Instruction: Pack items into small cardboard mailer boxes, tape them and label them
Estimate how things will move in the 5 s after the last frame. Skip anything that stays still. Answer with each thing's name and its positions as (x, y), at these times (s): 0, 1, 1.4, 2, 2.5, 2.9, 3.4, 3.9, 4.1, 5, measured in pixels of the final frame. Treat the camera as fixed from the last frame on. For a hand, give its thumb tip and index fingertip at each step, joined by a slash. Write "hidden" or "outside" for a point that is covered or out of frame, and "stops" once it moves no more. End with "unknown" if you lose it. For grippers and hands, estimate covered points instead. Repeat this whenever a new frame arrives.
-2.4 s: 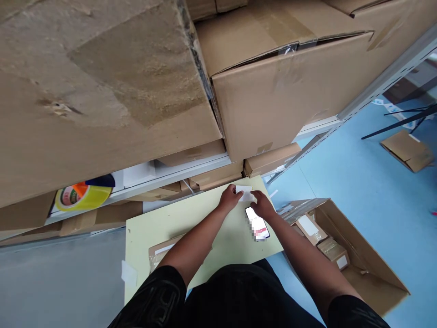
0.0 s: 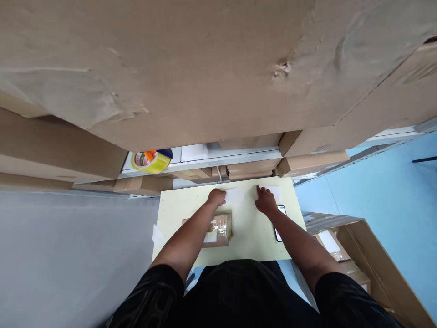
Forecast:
white shipping label: (234, 197) (163, 261) (146, 277) (163, 272) (173, 266) (168, 268) (167, 270) (169, 272) (170, 269) (139, 284)
left hand: (228, 192)/(227, 196) (119, 284)/(133, 278) (103, 303)/(111, 299) (121, 297)/(129, 294) (134, 294)/(140, 292) (131, 293)/(140, 290) (126, 298)/(142, 290) (138, 295)/(144, 294) (144, 292)/(147, 292) (133, 281)/(136, 281)
right hand: (260, 199)/(258, 185) (159, 267)/(172, 250) (144, 282)/(159, 263) (161, 276)/(171, 261) (170, 272)/(178, 260) (163, 276)/(174, 263) (163, 277)/(174, 264) (163, 280)/(174, 268) (163, 278)/(176, 264) (151, 271)/(155, 276)

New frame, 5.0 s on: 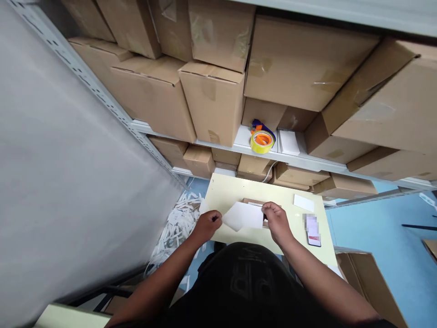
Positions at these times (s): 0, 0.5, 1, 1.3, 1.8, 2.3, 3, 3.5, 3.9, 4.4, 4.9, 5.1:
white shipping label: (249, 216) (262, 201) (257, 203) (251, 213) (255, 213) (249, 216) (255, 209) (295, 197) (340, 231) (331, 266) stops
small taped cardboard mailer box: (255, 209) (255, 209) (255, 209) (255, 209) (255, 209) (255, 209) (260, 209) (305, 201) (347, 238) (327, 266) stops
label backing paper: (231, 218) (167, 220) hidden hidden hidden hidden hidden hidden hidden hidden hidden hidden
left hand: (219, 222)/(220, 223) (171, 225)/(169, 233) (197, 206)/(199, 210) (244, 210)/(245, 213) (254, 209)/(254, 207) (249, 211)/(248, 203) (250, 208)/(249, 201) (320, 203)/(315, 192) (423, 252)/(411, 240) outside/(429, 271) (358, 230)/(348, 228) (327, 225)/(321, 224)
right hand: (263, 208)/(263, 213) (259, 203)/(259, 208) (263, 214)/(262, 213) (267, 222)/(266, 220) (277, 220)/(275, 219) (271, 219)/(267, 217) (285, 216)/(283, 215) (371, 231)/(360, 228) outside outside (407, 273)/(395, 270) (384, 251)/(374, 249)

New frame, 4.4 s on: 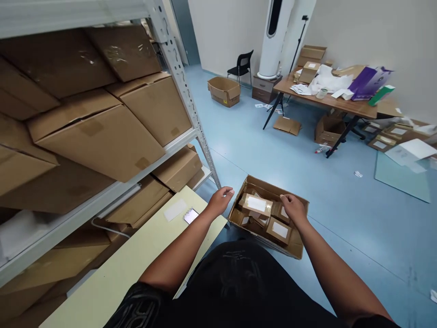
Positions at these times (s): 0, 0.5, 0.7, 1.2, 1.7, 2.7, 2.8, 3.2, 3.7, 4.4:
left hand: (232, 191)/(233, 190) (174, 227)/(178, 226) (145, 263)/(152, 258) outside outside unknown
right hand: (281, 195)/(280, 200) (236, 197)/(236, 200) (213, 205)/(215, 206) (159, 254)/(165, 250) (114, 291)/(122, 284) outside outside unknown

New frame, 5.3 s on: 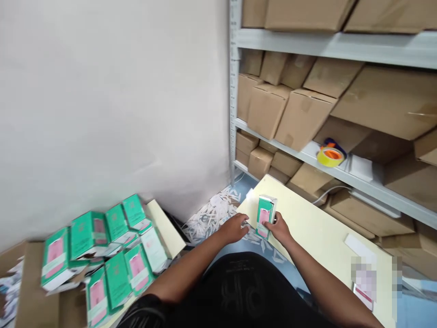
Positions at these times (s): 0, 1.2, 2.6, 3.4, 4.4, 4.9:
green and white product box: (266, 217) (280, 199) (299, 189) stops
pale blue bottle: hidden (278, 204) (289, 182) (296, 183) (309, 190) (315, 199)
left hand: (248, 228)/(250, 219) (271, 201)/(281, 193) (284, 165)/(289, 163) (299, 173)/(296, 170) (319, 187)/(311, 181) (324, 194)/(316, 189)
right hand: (264, 222)/(269, 214) (281, 208)/(290, 201) (298, 207)/(303, 198) (291, 191)/(296, 190) (315, 202)/(309, 200) (322, 210)/(311, 206)

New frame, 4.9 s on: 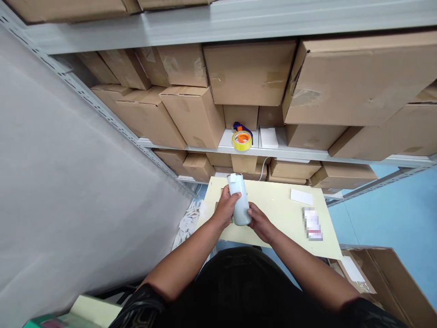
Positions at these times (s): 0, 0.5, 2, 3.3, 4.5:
green and white product box: (225, 193) (225, 193) (225, 193) (221, 211) (222, 209)
pale blue bottle: (239, 200) (228, 211) (220, 215) (223, 201) (225, 211)
left hand: (241, 192)/(238, 187) (232, 201)/(230, 193) (223, 207)/(229, 198) (219, 207)/(217, 210) (219, 211)/(221, 198)
right hand: (247, 209)/(242, 206) (229, 224)/(235, 216) (230, 193)/(237, 185) (223, 199)/(232, 188) (227, 218)/(228, 210)

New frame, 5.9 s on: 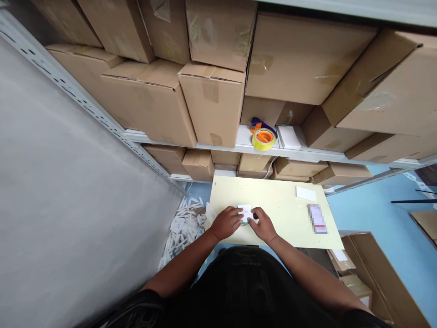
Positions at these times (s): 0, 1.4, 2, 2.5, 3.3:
green and white product box: (244, 214) (240, 206) (228, 183) stops
left hand: (242, 222)/(245, 218) (239, 218)/(234, 203) (229, 193)/(223, 182) (219, 222)/(216, 217) (246, 239)/(240, 234)
right hand: (250, 219)/(251, 214) (246, 219)/(241, 207) (231, 195)/(232, 186) (254, 222)/(253, 216) (282, 184)/(278, 180)

